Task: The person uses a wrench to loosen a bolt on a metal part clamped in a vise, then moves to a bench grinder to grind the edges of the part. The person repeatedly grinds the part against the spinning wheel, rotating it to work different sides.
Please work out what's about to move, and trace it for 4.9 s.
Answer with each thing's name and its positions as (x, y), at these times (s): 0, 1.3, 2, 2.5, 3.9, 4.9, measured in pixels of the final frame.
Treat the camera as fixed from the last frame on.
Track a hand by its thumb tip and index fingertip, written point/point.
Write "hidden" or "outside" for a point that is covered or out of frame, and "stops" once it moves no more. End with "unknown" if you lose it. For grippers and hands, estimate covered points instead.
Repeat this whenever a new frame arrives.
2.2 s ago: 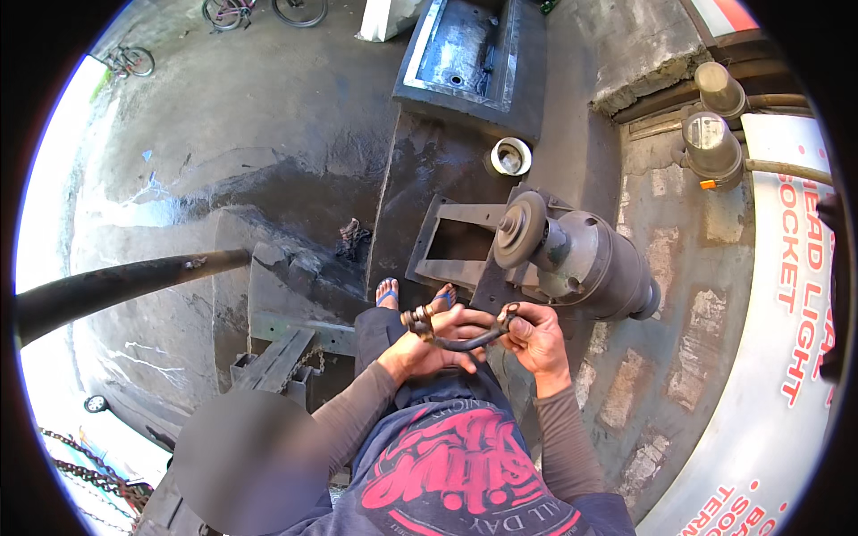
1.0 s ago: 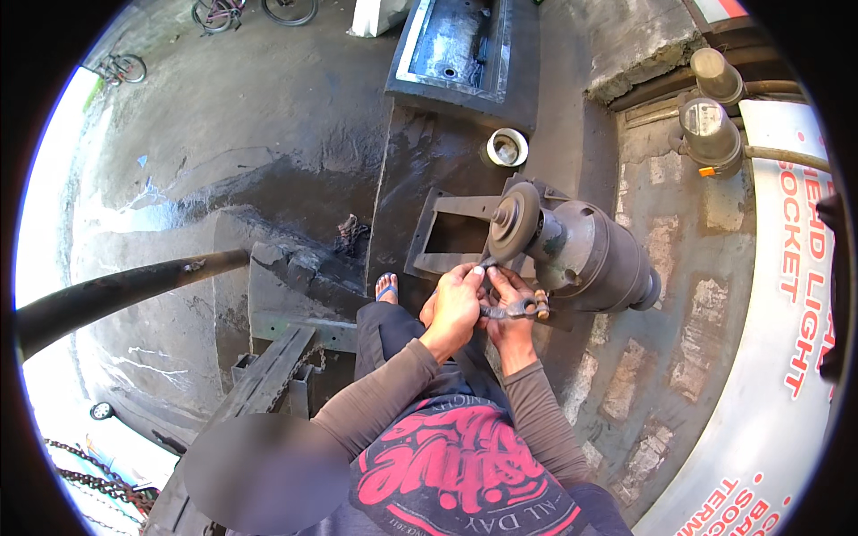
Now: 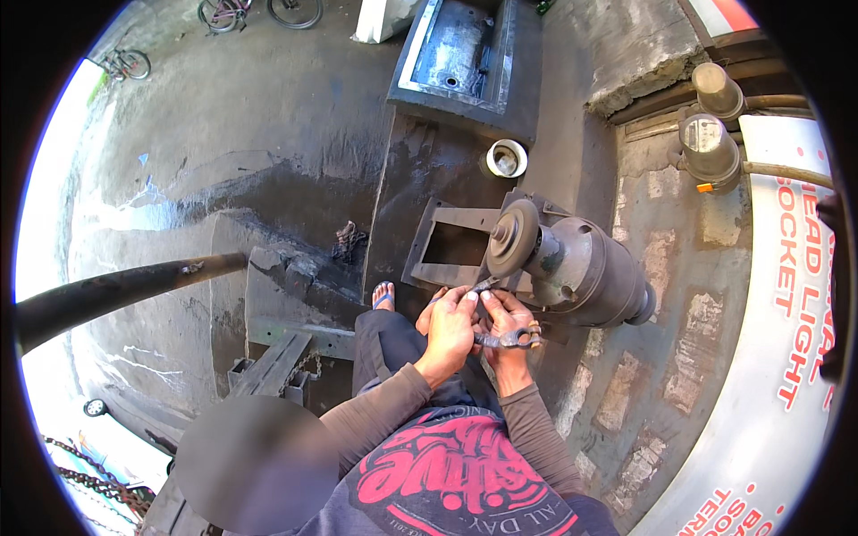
short black battery cable with metal terminal clamp: (499, 340) (500, 339) (496, 339) (490, 336) (488, 349) (453, 343)
left hand: (472, 293)/(478, 290) (474, 292)/(481, 290) (474, 292)/(479, 287) (473, 289)/(481, 286) (473, 298)/(481, 294) (417, 304)/(442, 305)
right hand: (487, 294)/(482, 295) (490, 291)/(483, 292) (488, 290)/(483, 291) (488, 289)/(484, 288) (488, 299)/(484, 297) (492, 326)/(490, 323)

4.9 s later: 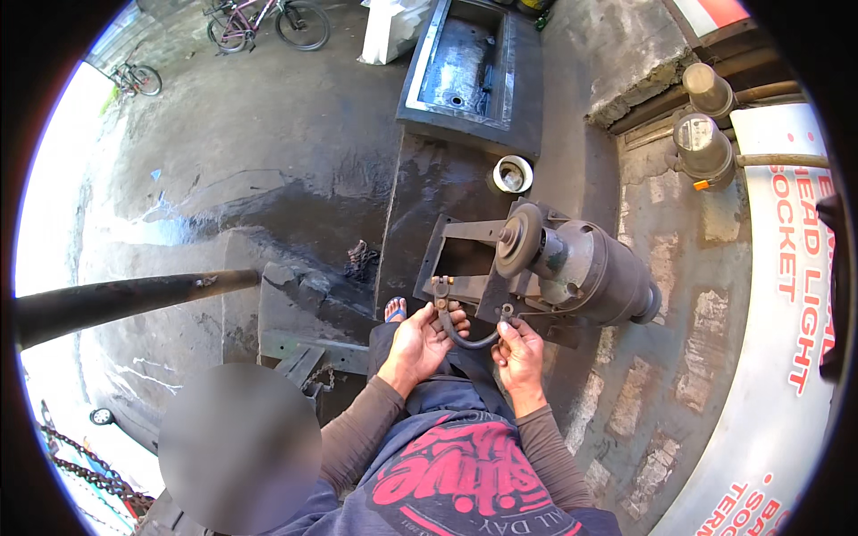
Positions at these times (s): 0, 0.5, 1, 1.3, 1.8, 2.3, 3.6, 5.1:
short black battery cable with metal terminal clamp: (465, 342) (417, 292) (453, 304) (462, 302) (464, 305) (463, 293) (479, 272) (487, 268)
small metal nut: hidden hidden (493, 333) (491, 330) (487, 323) (486, 310) (501, 287) (503, 286)
left hand: (431, 304)/(455, 305) (448, 314)/(447, 318) (486, 332)/(482, 328) (482, 330)/(478, 321) (483, 324)/(480, 317) (478, 306)/(482, 312) (492, 284)/(490, 292) (494, 284)/(492, 289)
right hand: (503, 324)/(501, 321) (520, 333)/(505, 329) (494, 336)/(490, 322) (496, 332)/(490, 318) (499, 324)/(494, 313) (497, 316)/(490, 312) (508, 288)/(506, 289) (513, 291)/(509, 288)

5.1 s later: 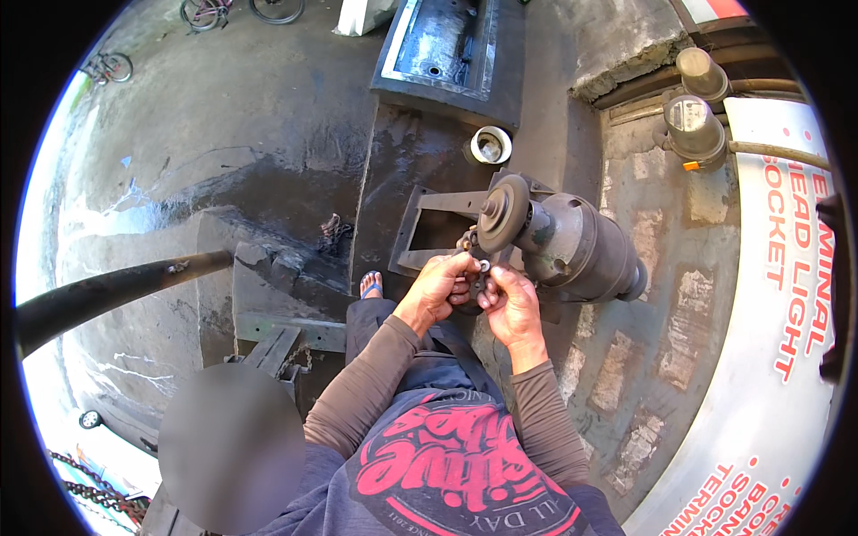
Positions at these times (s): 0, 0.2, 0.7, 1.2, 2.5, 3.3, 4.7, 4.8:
short black battery cable with metal terminal clamp: (466, 247) (460, 248) (468, 245) (464, 243) (460, 249) (469, 325) (460, 249) (454, 251)

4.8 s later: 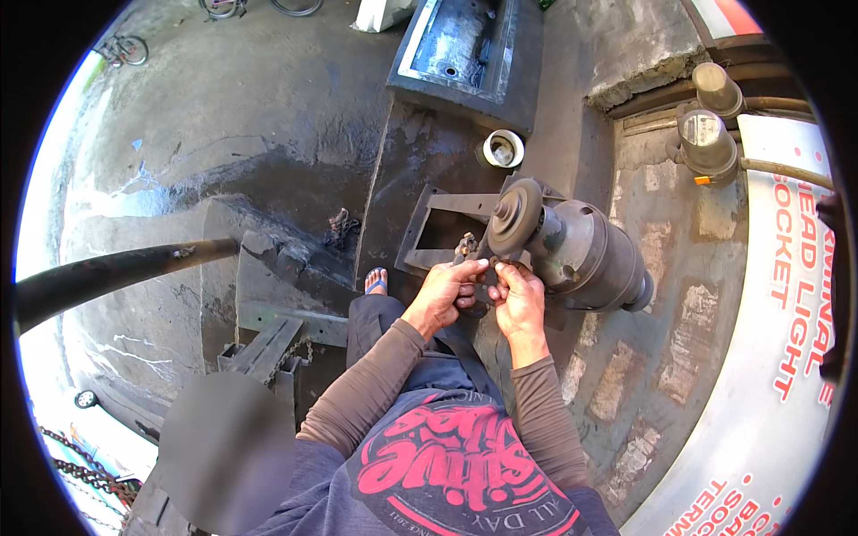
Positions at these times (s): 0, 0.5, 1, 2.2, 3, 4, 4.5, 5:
short black battery cable with metal terminal clamp: (464, 251) (472, 241) (467, 242) (474, 247) (474, 243) (454, 276) (464, 287) (462, 282)
small metal nut: (492, 261) (496, 259) (494, 255) (493, 270) (495, 263) (500, 315) (490, 309) (489, 306)
left hand: (481, 262)/(482, 271) (489, 257)/(488, 265) (485, 253)/(487, 260) (484, 266)/(482, 274) (486, 259)/(485, 268) (468, 295)/(473, 299) (483, 304)/(484, 310) (484, 304)/(482, 307)
right hand: (500, 264)/(497, 262) (499, 264)/(499, 261) (501, 256)/(499, 255) (502, 272)/(498, 273) (501, 266)/(500, 263) (498, 320)/(492, 303) (490, 319)/(494, 303) (489, 315)/(493, 304)

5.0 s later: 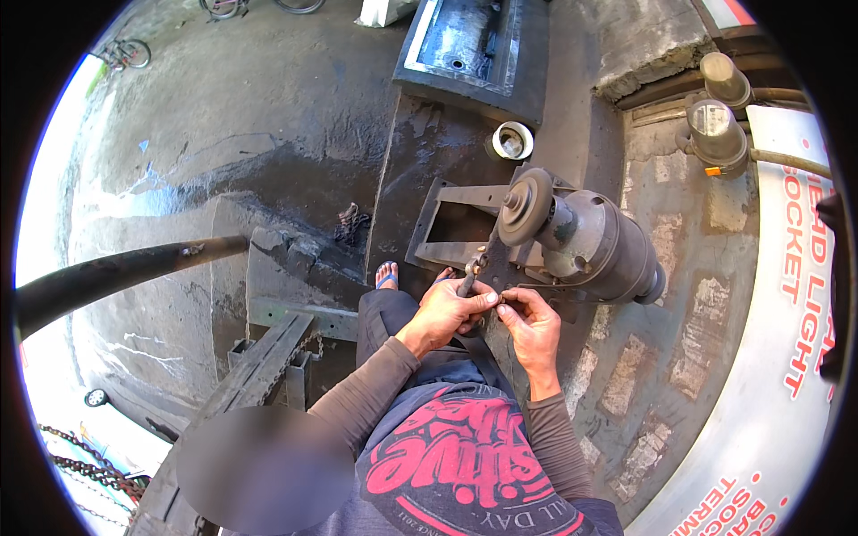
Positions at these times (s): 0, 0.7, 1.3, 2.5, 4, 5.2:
short black battery cable with metal terminal clamp: (472, 275) (474, 274) (473, 254) (473, 239) (481, 237) (475, 243)
small metal nut: (500, 299) (498, 296) (500, 270) (501, 248) (510, 252) (505, 253)
left hand: (495, 296)/(493, 299) (490, 294)/(496, 296) (491, 269)/(498, 272) (490, 245)/(497, 253) (498, 251)/(503, 258) (496, 250)/(502, 259)
right hand: (500, 308)/(504, 296) (502, 304)/(504, 292) (504, 278)/(506, 271) (503, 249)/(502, 253) (512, 255)/(510, 255) (507, 255)/(507, 259)

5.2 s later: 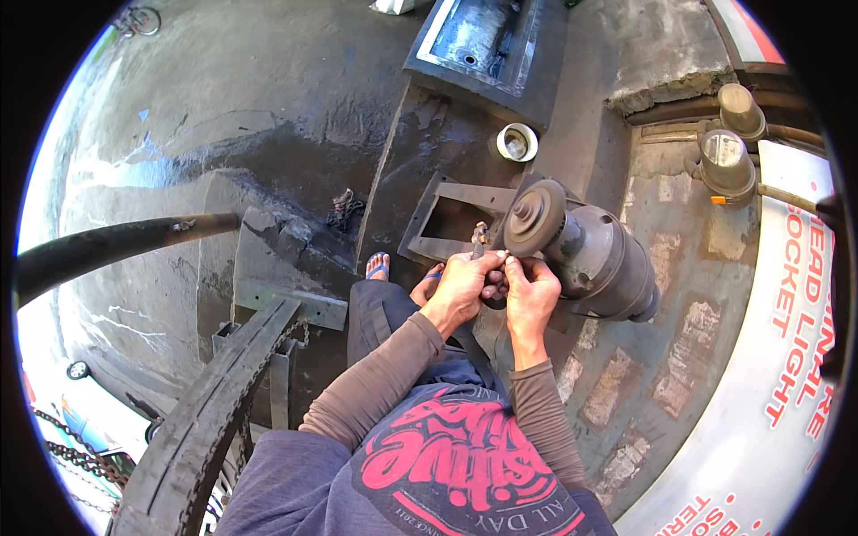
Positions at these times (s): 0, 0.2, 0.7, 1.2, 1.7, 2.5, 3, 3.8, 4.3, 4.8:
short black battery cable with metal terminal clamp: (479, 241) (486, 242) (485, 235) (460, 267) (374, 271) (271, 255) (151, 249) hidden hidden hidden
left hand: (500, 250)/(504, 260) (507, 262)/(509, 269) (502, 248)/(503, 256) (474, 282)/(471, 289) (383, 285)/(389, 291) (280, 257)/(289, 268) (158, 241)/(162, 256) (244, 166)/(247, 184) (272, 129)/(271, 139) (230, 152)/(233, 165)
right hand: (511, 256)/(509, 260) (514, 269)/(515, 269) (513, 257)/(513, 254) (518, 308)/(515, 307) (556, 292)/(546, 295) (454, 295)/(455, 296) (300, 194)/(306, 193) (448, 24)/(448, 26) (435, 15)/(435, 11) (390, 34)/(390, 36)

